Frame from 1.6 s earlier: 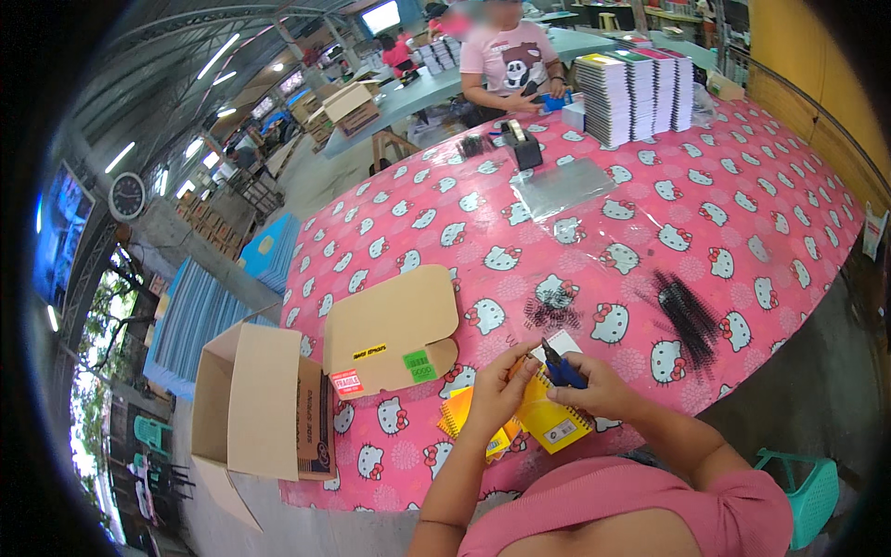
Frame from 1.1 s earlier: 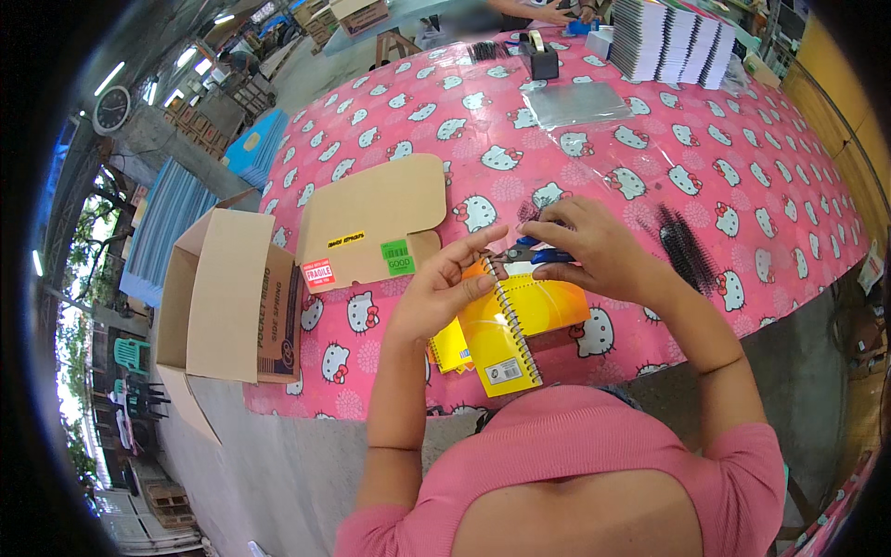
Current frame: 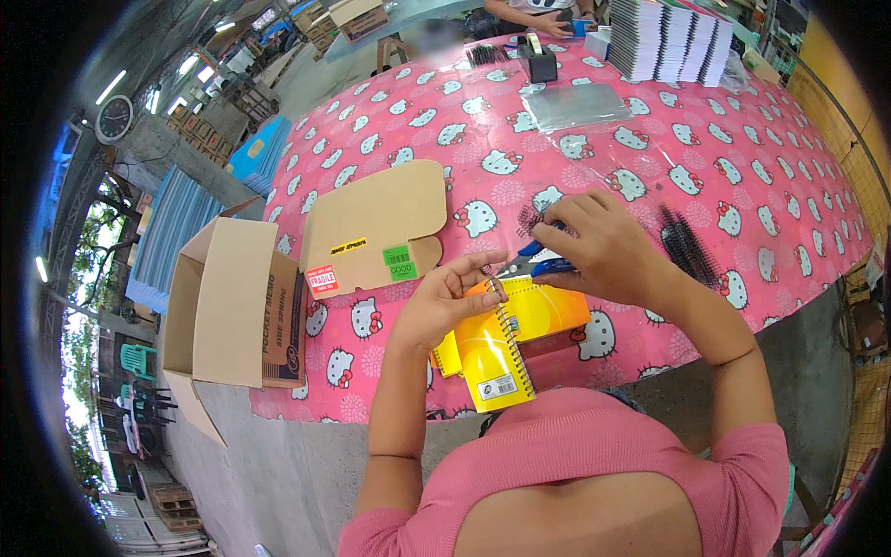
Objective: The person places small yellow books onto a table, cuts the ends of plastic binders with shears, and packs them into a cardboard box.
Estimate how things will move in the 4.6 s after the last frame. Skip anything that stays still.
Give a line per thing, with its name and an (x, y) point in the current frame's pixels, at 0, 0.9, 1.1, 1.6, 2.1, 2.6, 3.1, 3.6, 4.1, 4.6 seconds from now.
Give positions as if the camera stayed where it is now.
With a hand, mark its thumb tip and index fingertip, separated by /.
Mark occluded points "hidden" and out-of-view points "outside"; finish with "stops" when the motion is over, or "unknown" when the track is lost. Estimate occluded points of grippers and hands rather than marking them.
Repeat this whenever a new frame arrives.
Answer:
blue-handled cutters: (540, 260) (615, 277) (609, 285) (625, 291) stops
small yellow notebook: (493, 352) (455, 309) (443, 307) (453, 320) stops
left hand: (499, 297)/(503, 257) (475, 346)/(475, 332) (477, 305)/(479, 289) (526, 259)/(502, 225) (545, 298)/(537, 273) (546, 304)/(548, 293) stops
right hand: (548, 278)/(547, 239) (601, 296)/(623, 270) (601, 298)/(622, 277) (579, 295)/(587, 283) (565, 309)/(563, 288) (665, 265)/(679, 248) (672, 256)/(677, 249) (656, 252)/(662, 246) (668, 249)/(677, 238) (691, 251)/(697, 253)

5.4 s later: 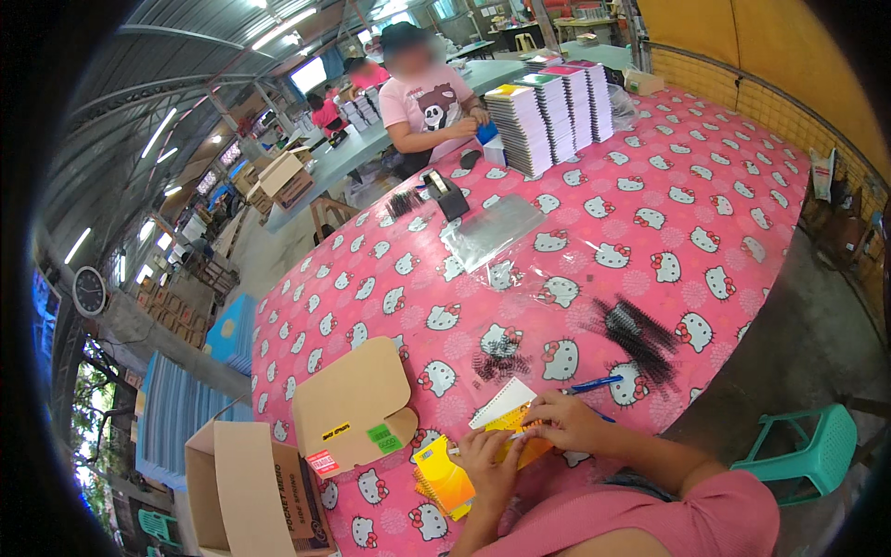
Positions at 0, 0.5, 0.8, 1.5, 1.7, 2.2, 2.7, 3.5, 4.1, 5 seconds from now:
black spiral binding coil: (529, 429) (528, 433) (527, 436) (516, 435) (520, 434) (512, 438) (514, 437) (521, 429) (515, 437) (499, 436)
left hand: (520, 439)/(509, 435) (519, 442)/(506, 437) (520, 443)/(510, 435) (513, 442)/(506, 432) (518, 441)/(508, 429) (520, 441)/(504, 436) (519, 440)/(507, 432) (523, 435)/(511, 427) (520, 441)/(507, 431) (509, 440)/(494, 420)
right hand: (532, 428)/(525, 418) (532, 424)/(530, 417) (533, 433)/(531, 427) (524, 440)/(527, 423) (525, 441)/(530, 421) (523, 436)/(528, 428) (529, 435)/(530, 426) (529, 430)/(529, 423) (524, 435)/(531, 425) (517, 453)/(526, 432)

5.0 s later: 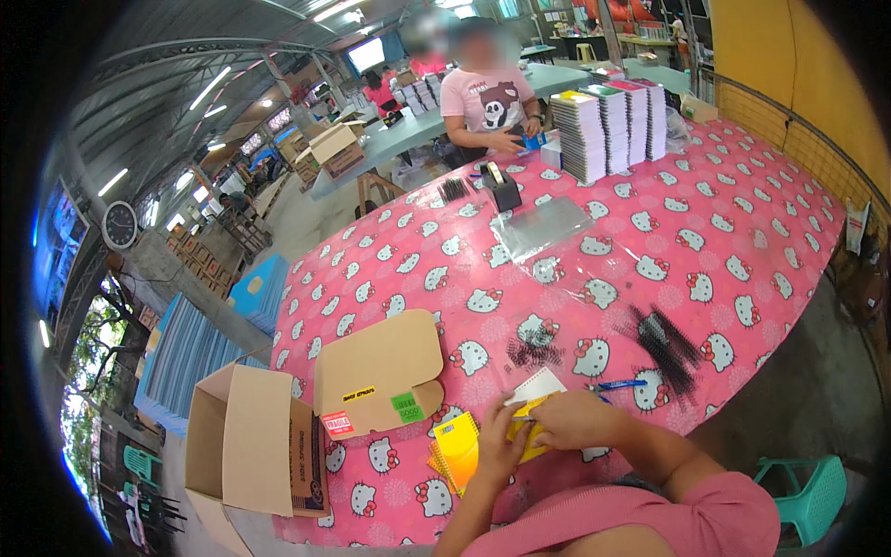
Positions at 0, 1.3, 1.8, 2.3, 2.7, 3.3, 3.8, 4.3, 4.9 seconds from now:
blue-handled cutters: (613, 389) (613, 389) (602, 393) (548, 396) (521, 399) (567, 386) (557, 395) (524, 381) (530, 380)
small yellow notebook: (523, 429) (522, 437) (517, 386) (499, 367) (489, 376) (512, 379) (538, 429) (505, 455) (506, 458)
black spiral binding coil: (525, 419) (510, 415) (519, 377) (502, 356) (498, 357) (529, 374) (561, 422) (519, 448) (521, 451)
left hand: (534, 425)/(525, 401) (504, 424)/(499, 410) (505, 396)/(495, 391) (488, 383)/(477, 376) (490, 388)/(482, 381) (528, 408)/(526, 414) (535, 389)/(529, 355) (503, 414)/(499, 371) (506, 411)/(503, 372)
right hand: (540, 438)/(550, 420) (522, 426)/(525, 404) (608, 414)/(619, 379) (557, 408)/(555, 376) (533, 415)/(529, 379) (555, 395)/(549, 390) (546, 417)/(546, 395) (537, 396)/(518, 365) (537, 392)/(535, 360)

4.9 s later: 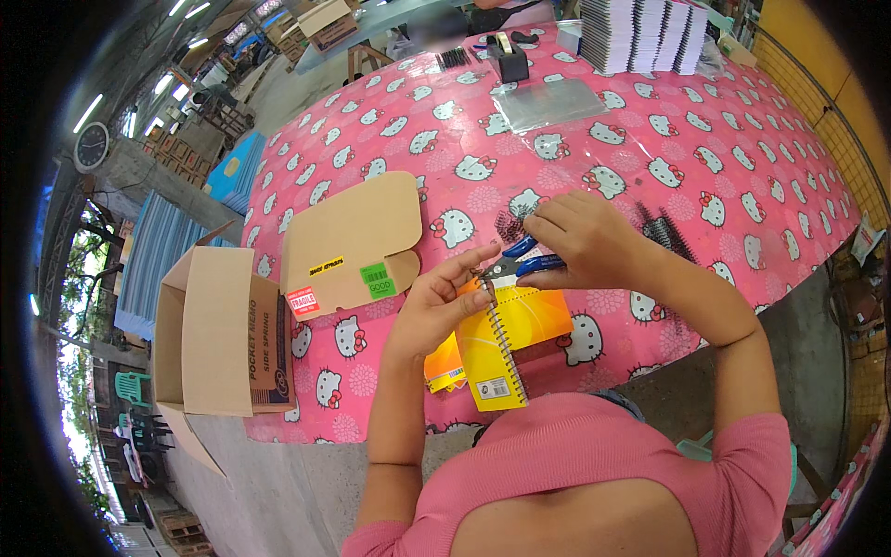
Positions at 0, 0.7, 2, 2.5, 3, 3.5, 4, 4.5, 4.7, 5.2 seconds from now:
blue-handled cutters: (525, 259) (529, 266) (600, 298) stops
small yellow notebook: (489, 354) (490, 352) (434, 336) (449, 344) (441, 333) (437, 338) (434, 342) (402, 358) (405, 376) hidden
black spiral binding coil: (505, 347) (511, 345) (453, 323) (457, 325) (460, 327) (457, 332) (460, 335) (441, 352) hidden hidden
stack of yellow spiral notebooks: (447, 369) (447, 369) (447, 369) (447, 369) (443, 341) (441, 343) (427, 349) (375, 363) (369, 370) (382, 373)
left hand: (493, 294)/(493, 246) (498, 296)/(497, 249) (418, 261)/(424, 248) (469, 258)/(444, 228) (410, 351)/(404, 352) (425, 344)/(407, 340) (431, 343)/(420, 332) (417, 365)/(401, 335) (417, 383)/(395, 341) (444, 386)/(413, 346)
right hand: (531, 275)/(534, 235) (537, 279)/(541, 243) (454, 394)/(449, 355) (522, 329)/(522, 313) (478, 409)/(467, 364) (466, 412)/(469, 371) (437, 384)/(454, 335) (428, 368)/(451, 321) (432, 382)/(442, 336) (418, 388)/(430, 350)

